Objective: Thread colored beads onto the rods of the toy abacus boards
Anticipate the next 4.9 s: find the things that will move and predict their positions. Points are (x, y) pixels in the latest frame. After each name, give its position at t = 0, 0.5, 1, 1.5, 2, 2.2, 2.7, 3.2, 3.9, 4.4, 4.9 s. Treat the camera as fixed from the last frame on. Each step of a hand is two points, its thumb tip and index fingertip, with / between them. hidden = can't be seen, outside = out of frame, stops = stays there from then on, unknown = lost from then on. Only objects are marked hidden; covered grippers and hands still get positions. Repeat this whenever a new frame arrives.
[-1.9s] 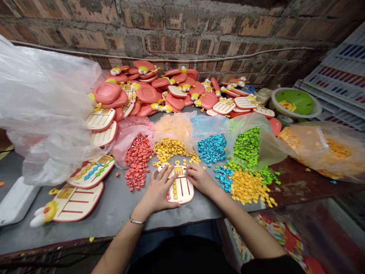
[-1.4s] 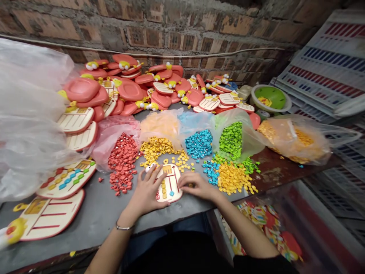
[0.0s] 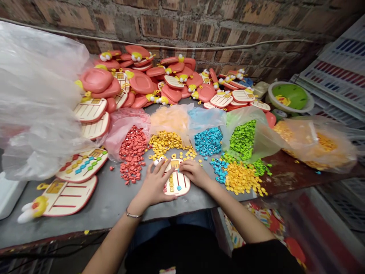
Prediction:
right hand: (180, 170)/(178, 174) (212, 163)/(208, 162) (181, 159)/(180, 161) (182, 169)/(179, 172) (182, 169)/(177, 165) (183, 168)/(179, 163) (181, 171)/(177, 168) (206, 158)/(202, 159) (181, 162)/(180, 163) (183, 169)/(178, 169) (195, 169)/(190, 163)

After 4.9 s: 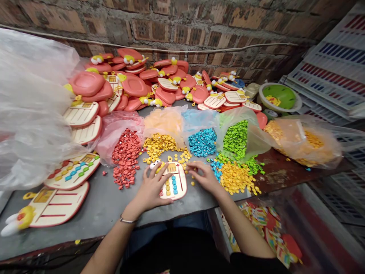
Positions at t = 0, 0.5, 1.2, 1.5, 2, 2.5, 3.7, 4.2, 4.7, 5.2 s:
right hand: (189, 171)/(184, 165) (187, 165)/(182, 166) (209, 158)/(205, 157) (195, 159)/(189, 158) (178, 173)/(177, 174) (221, 157)/(219, 159) (217, 156)/(214, 156) (179, 165)/(179, 164) (187, 174)/(187, 176) (223, 170)/(221, 170)

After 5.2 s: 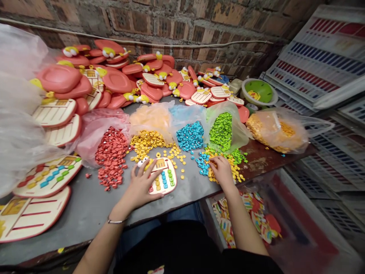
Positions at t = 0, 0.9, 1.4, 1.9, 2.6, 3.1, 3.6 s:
right hand: (211, 162)/(209, 162) (204, 168)/(203, 167) (194, 176)/(193, 175) (178, 164)/(176, 166) (166, 162)/(166, 160) (166, 163)/(166, 159) (159, 157)/(164, 158)

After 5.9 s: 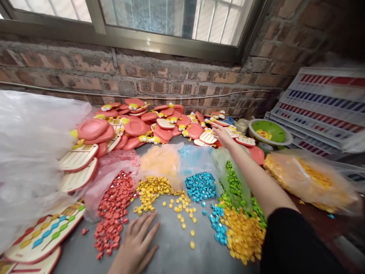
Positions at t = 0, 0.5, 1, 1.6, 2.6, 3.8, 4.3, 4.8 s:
cream and red rabbit abacus board: (209, 137) (210, 137) (226, 157) (161, 248) (162, 245) (162, 247) (162, 246) (162, 250)
left hand: (152, 239)/(160, 224) (155, 237)/(159, 226) (137, 243)/(141, 232) outside/(153, 236) outside/(151, 225) outside/(150, 223) stops
right hand: (212, 129)/(211, 128) (207, 143)/(210, 140) (227, 186)/(233, 173) (168, 255)/(167, 243) (170, 214)/(169, 216) (138, 215)/(136, 215) (144, 201)/(141, 201) (172, 223)/(174, 231)

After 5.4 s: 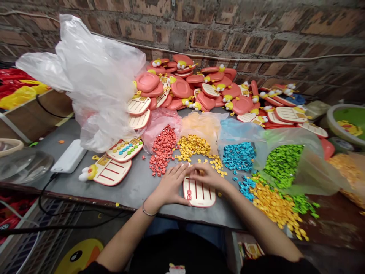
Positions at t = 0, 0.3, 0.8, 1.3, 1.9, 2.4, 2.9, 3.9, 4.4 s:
right hand: (189, 176)/(186, 174) (177, 145)/(175, 147) (208, 160)/(206, 160) (208, 175)/(206, 179) (189, 188)/(184, 176) (189, 157)/(187, 159) (209, 174)/(206, 175) (190, 159)/(189, 162) (208, 173)/(205, 175)

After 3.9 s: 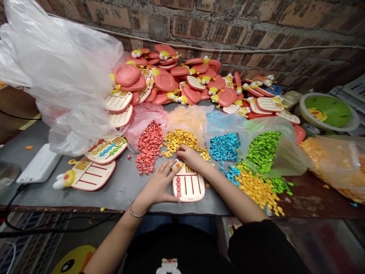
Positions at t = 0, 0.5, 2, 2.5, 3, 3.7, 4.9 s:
right hand: (178, 154)/(177, 157) (195, 167)/(194, 168) (193, 156)/(190, 157) (197, 173)/(193, 170) (185, 177)/(183, 174) (197, 165)/(196, 167) (182, 149)/(179, 149)

